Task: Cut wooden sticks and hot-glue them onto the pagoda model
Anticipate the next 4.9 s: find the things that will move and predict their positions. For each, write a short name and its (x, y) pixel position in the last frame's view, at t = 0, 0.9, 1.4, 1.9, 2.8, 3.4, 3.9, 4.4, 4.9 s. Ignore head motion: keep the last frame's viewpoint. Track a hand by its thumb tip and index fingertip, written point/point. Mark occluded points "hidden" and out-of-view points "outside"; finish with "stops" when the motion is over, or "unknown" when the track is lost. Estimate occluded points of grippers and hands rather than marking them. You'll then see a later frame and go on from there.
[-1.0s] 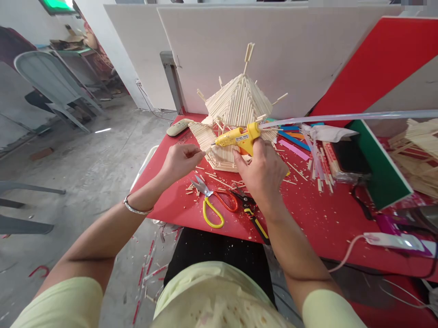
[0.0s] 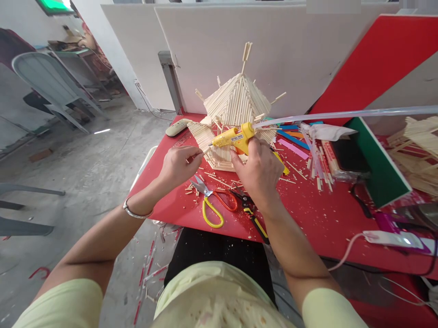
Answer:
yellow hot glue gun: (238, 138) (238, 138) (240, 139) (239, 139) (239, 139) (240, 139) (242, 139) (272, 171) (289, 196)
left hand: (200, 155)/(201, 161) (200, 156)/(202, 159) (201, 155)/(201, 162) (202, 155)/(201, 163) (201, 155)/(202, 161) (201, 155)/(202, 161) (198, 155)/(200, 159) (198, 180)/(195, 191) (207, 164)/(201, 157)
right hand: (237, 152)/(247, 139) (237, 153)/(248, 140) (237, 154)/(249, 142) (238, 153)/(249, 141) (237, 154)/(249, 141) (236, 154)/(248, 143) (238, 154)/(251, 142) (260, 185)/(279, 176) (288, 217)/(290, 210)

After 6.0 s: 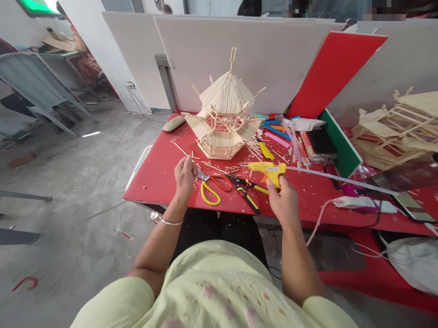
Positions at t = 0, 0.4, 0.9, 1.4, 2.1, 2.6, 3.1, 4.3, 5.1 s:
yellow hot glue gun: (271, 170) (277, 179) (283, 182) stops
left hand: (192, 156)/(193, 171) (212, 170)/(209, 164) (220, 159)/(210, 148) (216, 158)/(208, 146) (199, 152)/(196, 141) (183, 169)/(185, 174) (179, 170)/(181, 176) (195, 173)/(194, 175) (196, 172)/(195, 172)
right hand: (267, 179)/(269, 176) (275, 177)/(277, 171) unknown

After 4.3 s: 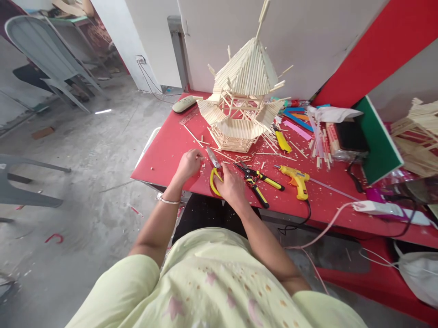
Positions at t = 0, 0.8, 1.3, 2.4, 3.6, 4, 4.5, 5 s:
yellow hot glue gun: (298, 178) (298, 178) (298, 178) (298, 178) (298, 178) (298, 178) (297, 177) (326, 149)
short wooden stick: (203, 159) (204, 156) (204, 156) (203, 161) (203, 163) (207, 160) (206, 146) (202, 124)
left hand: (203, 158)/(202, 160) (205, 158)/(204, 157) (204, 157)/(204, 157) (199, 155)/(200, 153) (201, 158)/(199, 160) (202, 157)/(201, 158) (207, 148)/(207, 148) (201, 126)/(201, 128)
right hand: (215, 176)/(222, 163) (212, 179)/(218, 168) (211, 179)/(217, 166) (215, 178)/(223, 166) (212, 180)/(218, 168) (219, 176)/(227, 163) (298, 185)/(307, 180) (309, 168)/(310, 164)

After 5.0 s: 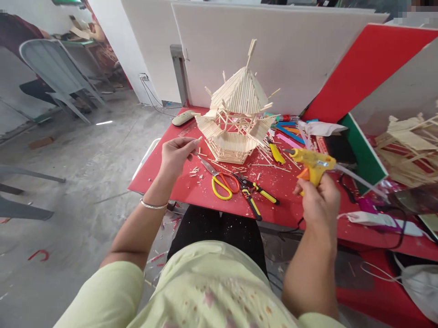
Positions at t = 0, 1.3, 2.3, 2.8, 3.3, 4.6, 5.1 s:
yellow hot glue gun: (314, 163) (235, 123) (238, 124) (239, 122) (242, 126) (255, 131) (287, 180)
short wooden stick: (199, 139) (208, 136) (209, 136) (210, 135) (210, 136) hidden hidden
left hand: (198, 141)/(198, 143) (204, 137)/(204, 142) (205, 137)/(206, 141) (207, 137)/(207, 143) (202, 139)/(205, 141) (196, 139)/(198, 142) (221, 184)/(223, 183)
right hand: (300, 180)/(300, 176) (240, 140)/(245, 127) (243, 139)/(247, 127) (243, 139)/(249, 126) (244, 141)/(250, 129) (245, 147)/(265, 134) (282, 195)/(287, 188)

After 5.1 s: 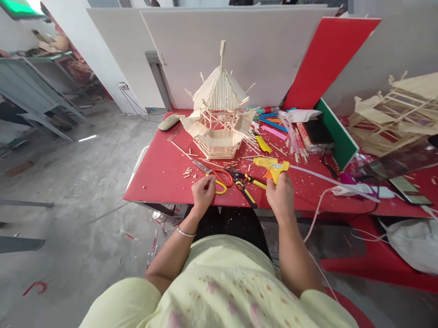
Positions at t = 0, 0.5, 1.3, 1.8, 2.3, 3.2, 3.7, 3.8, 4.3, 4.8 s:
yellow hot glue gun: (274, 167) (270, 175) stops
black and yellow cutting pliers: (242, 180) (242, 180) (242, 180) (242, 180) (242, 180) (242, 180) (242, 180) (242, 180) (245, 184) (233, 181)
thin wooden stick: hidden hidden hidden hidden hidden (200, 160) (200, 160) (200, 159) (200, 159) (207, 151)
left hand: (214, 180)/(216, 179) (216, 180)/(217, 174) (213, 168)/(207, 158) (217, 160)/(208, 146) (195, 145)/(194, 136) (192, 160)/(195, 159) (207, 164)/(208, 166) (204, 165)/(206, 166) (199, 166)/(197, 166) (206, 157)/(206, 154)
right hand: (271, 181)/(275, 174) (277, 183)/(283, 176) (238, 156)/(240, 148) unknown

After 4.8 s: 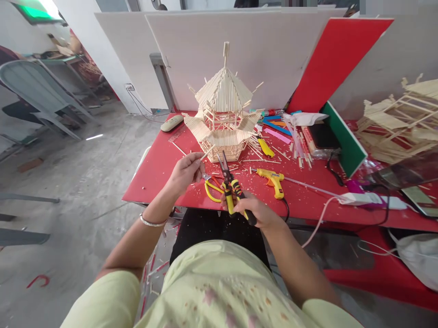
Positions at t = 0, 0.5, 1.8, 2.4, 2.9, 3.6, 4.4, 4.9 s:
black and yellow cutting pliers: (231, 186) (235, 160) (236, 165) (234, 170) (221, 184) (213, 189) (211, 192) (211, 194)
thin wooden stick: (206, 154) (208, 145) (207, 139) (221, 159) (217, 166) (213, 171) (213, 176) (212, 176)
left hand: (205, 161)/(205, 157) (209, 151)/(208, 153) (205, 145)/(205, 149) (220, 162)/(215, 169) (214, 171)/(211, 178) (212, 175)/(208, 184) (210, 181)/(209, 188) (208, 181)/(209, 187)
right hand: (235, 208)/(225, 201) (231, 197)/(224, 184) (231, 198)/(223, 187) (232, 199)/(221, 181) (226, 204)/(221, 186) (227, 210)/(220, 188) (227, 214)/(218, 193) (228, 215)/(221, 189)

